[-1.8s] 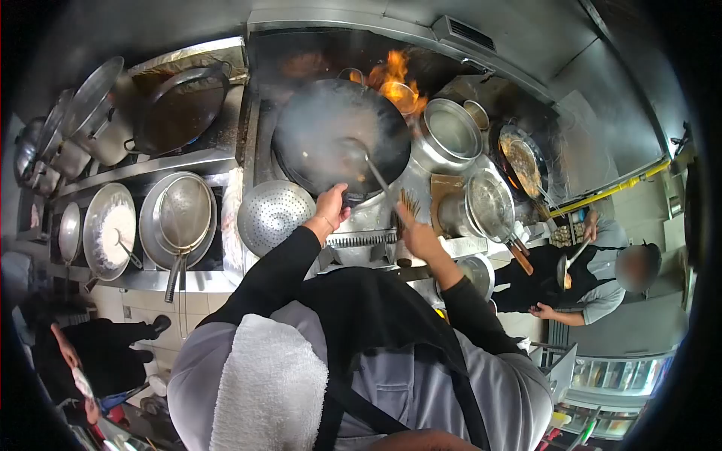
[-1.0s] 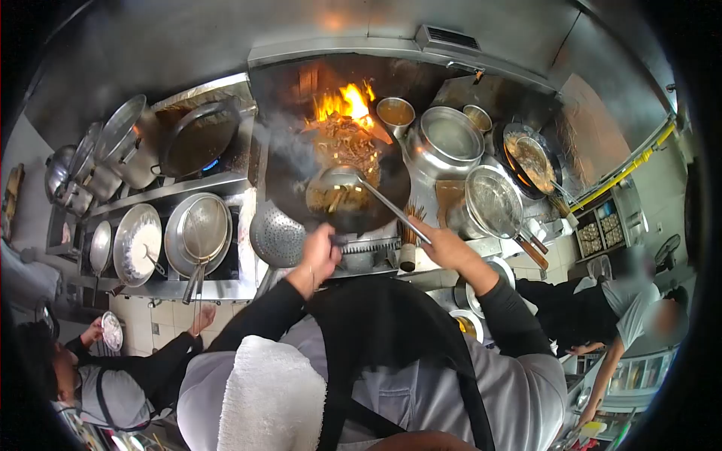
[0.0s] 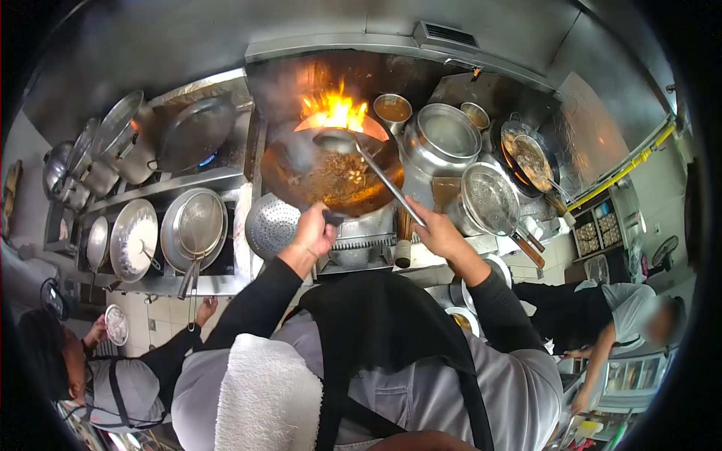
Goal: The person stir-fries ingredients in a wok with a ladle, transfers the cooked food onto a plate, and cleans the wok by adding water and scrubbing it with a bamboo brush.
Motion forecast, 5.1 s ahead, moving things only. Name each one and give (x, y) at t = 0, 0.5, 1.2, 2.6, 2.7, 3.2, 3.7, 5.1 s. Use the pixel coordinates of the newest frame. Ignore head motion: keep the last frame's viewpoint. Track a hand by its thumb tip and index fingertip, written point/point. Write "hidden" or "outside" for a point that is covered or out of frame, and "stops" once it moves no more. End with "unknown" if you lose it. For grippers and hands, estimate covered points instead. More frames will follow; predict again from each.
large black wok: (333, 171) (327, 188) (337, 165) (329, 186) (331, 188) (322, 171) (323, 184) (319, 175)
long steel ladle with wooden grip: (378, 173) (405, 175) (418, 195) (360, 199) (361, 202) (409, 203) (370, 193) (404, 210)
small dark cloth: (332, 216) (313, 251) (331, 214) (334, 229) (336, 232) (321, 219) (329, 236) (319, 225)
left hand: (326, 205)/(326, 210) (321, 242)/(320, 243) (327, 207)/(326, 209) (335, 221)/(335, 225) (334, 223)/(335, 228) (329, 218)/(331, 224) (329, 225)/(330, 232) (325, 224)/(324, 231)
right hand: (414, 226)/(408, 195) (417, 239)/(425, 211) (423, 254)/(428, 228) (378, 220)/(369, 208) (380, 217)/(369, 204) (429, 215)/(423, 204) (400, 223)/(388, 207) (426, 226)/(415, 212)

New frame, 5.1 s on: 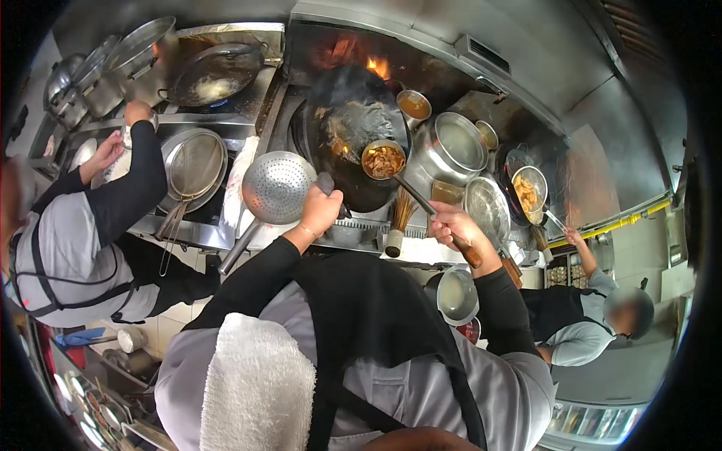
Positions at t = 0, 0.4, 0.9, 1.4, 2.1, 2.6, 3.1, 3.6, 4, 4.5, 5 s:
long steel ladle with wooden grip: (417, 198) (392, 154) (388, 184) (420, 384) outside outside outside outside outside outside outside
small dark cloth: (329, 192) (324, 184) (342, 181) (356, 245) (311, 337) (322, 333) (317, 344) (314, 344) (314, 343) (312, 353) (312, 339)
left hand: (337, 192)/(333, 199) (331, 182)/(324, 178) (348, 172)/(346, 179) (370, 240)/(365, 244) (306, 346)/(307, 338) (321, 341)/(326, 334) (312, 353)/(319, 345) (311, 353)/(318, 346) (312, 353)/(318, 345) (313, 362)/(317, 353) (312, 350)/(316, 341)
right hand: (435, 219)/(426, 204) (422, 207)/(412, 184) (394, 213)/(394, 197) (377, 413)/(404, 388) outside outside outside outside outside outside outside

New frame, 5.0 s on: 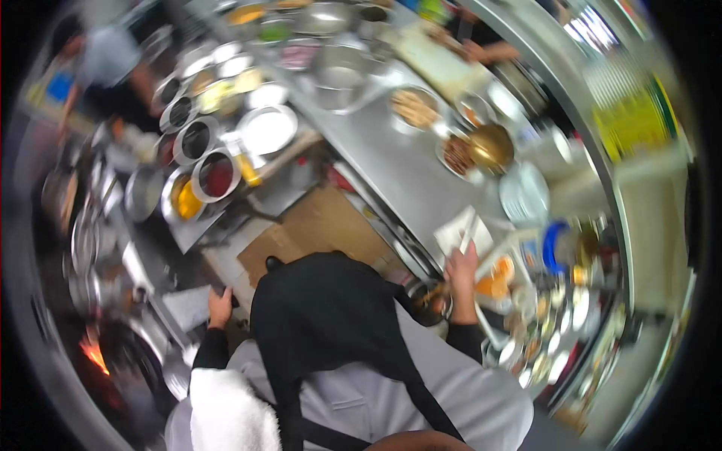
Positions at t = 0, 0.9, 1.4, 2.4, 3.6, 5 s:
long steel ladle with wooden grip: (476, 209) (76, 335) (90, 334) (88, 283) (85, 289) (40, 302)
small dark cloth: (223, 295) (150, 368) (168, 396) (145, 371) (144, 361) (221, 404)
perforated steel skimmer: (178, 372) (178, 372) (178, 372) (178, 372) (178, 372) (195, 382)
left hand: (229, 288)/(226, 288) (146, 363)/(148, 362) (162, 392)/(166, 391) (139, 364)/(142, 364) (144, 355)/(140, 362) (214, 404)/(217, 403)
right hand: (452, 251)/(464, 234) (86, 320)/(77, 323) (95, 330)/(95, 328) (90, 283)/(92, 289) (86, 285)/(86, 281) (41, 291)/(40, 299)

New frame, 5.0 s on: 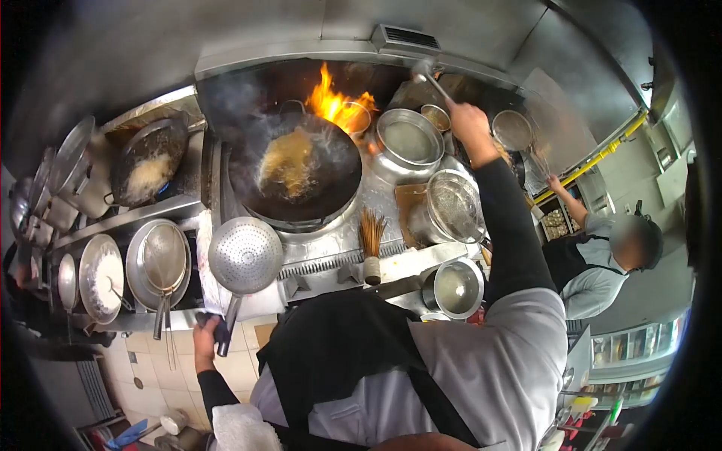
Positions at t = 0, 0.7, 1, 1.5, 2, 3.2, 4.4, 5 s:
long steel ladle with wooden grip: (444, 96) (414, 158) (395, 156) (406, 159) (415, 160) (318, 195) (381, 253) (381, 253)
small dark cloth: (213, 328) (229, 332) (264, 252) (290, 208) (262, 235) (227, 319) (227, 310) (201, 341)
perforated steel skimmer: (245, 255) (209, 230) (273, 174) (294, 143) (268, 161) (196, 234) (240, 254) (240, 254)
bamboo wok brush: (371, 246) (371, 246) (371, 246) (371, 246) (371, 246) (371, 246) (374, 242) (282, 170)
left hand: (215, 318)/(216, 317) (233, 328)/(234, 323) (268, 237)/(274, 246) (297, 218)/(287, 205) (269, 227)/(273, 233) (232, 317)/(229, 314) (221, 302)/(228, 295) (196, 337)/(203, 327)
right hand: (457, 114)/(448, 98) (414, 160)/(416, 164) (405, 164)/(406, 167) (404, 185)/(409, 166) (418, 168)/(420, 171) (329, 209)/(331, 201) (368, 262)/(382, 239) (284, 176)/(287, 169)

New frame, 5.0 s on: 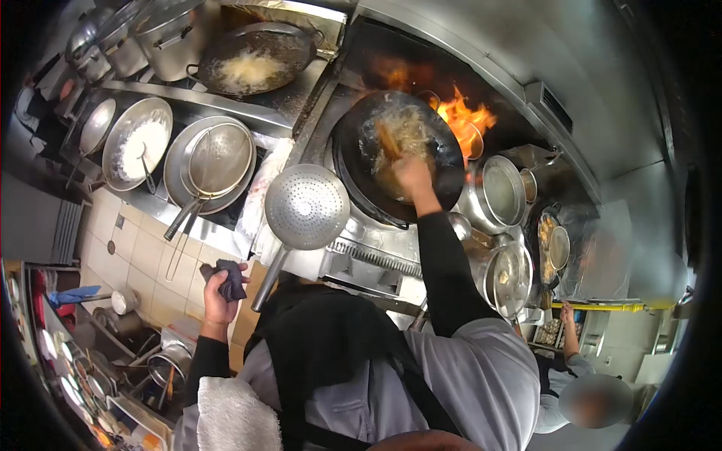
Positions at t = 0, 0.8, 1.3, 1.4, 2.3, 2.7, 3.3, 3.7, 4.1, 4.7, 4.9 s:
small dark cloth: (227, 278) (109, 386) outside outside (257, 255) (254, 264) (255, 270) (251, 266) (257, 274) (250, 275) (249, 275)
bamboo wok brush: (394, 152) (374, 149) (392, 153) (395, 153) (423, 159) (389, 161) (408, 164) (424, 163) (390, 139) (421, 182) (398, 175)
left hand: (225, 272)/(236, 264) outside/(161, 447) unknown
right hand: (398, 163)/(402, 156) (401, 182)/(404, 167) (405, 192)/(407, 180) (408, 187)/(410, 179) (430, 171)/(433, 165) (402, 179)/(401, 171) (406, 176)/(409, 178) (427, 178)/(429, 180) (393, 159)/(394, 153) (425, 187)/(428, 188) (413, 184)/(410, 180)

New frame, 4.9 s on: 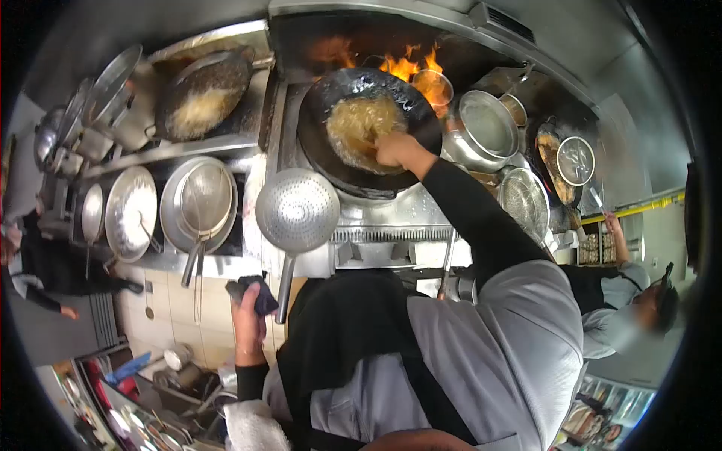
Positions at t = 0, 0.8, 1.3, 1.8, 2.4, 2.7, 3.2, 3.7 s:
large black wok: (370, 130) (370, 130) (370, 130) (371, 133) (369, 143) (377, 141) (387, 129) (386, 134)
long steel ladle with wooden grip: (450, 248) (450, 248) (450, 248) (450, 248) (450, 248) (450, 248) (450, 248) (453, 226)
small dark cloth: (253, 294) (276, 261) (342, 204) (362, 197) (347, 198) (355, 198) (352, 184) (328, 213)
bamboo wok brush: (370, 148) (399, 142) (372, 160) (426, 159) (468, 223) (457, 252) (466, 229) (437, 221)
left hand: (253, 284)/(256, 282) (284, 253)/(285, 252) (343, 179)/(348, 193) (367, 179)/(369, 185) (357, 200)/(353, 207) (367, 199)/(364, 208) (363, 190)/(360, 195) (337, 217)/(326, 207)
right hand: (385, 152)/(383, 148) (419, 153)/(420, 150) (384, 191)/(386, 184) (440, 195)/(445, 181) (476, 263)/(487, 246) (465, 289)/(473, 273) (472, 265)/(482, 250) (442, 271)/(446, 268)

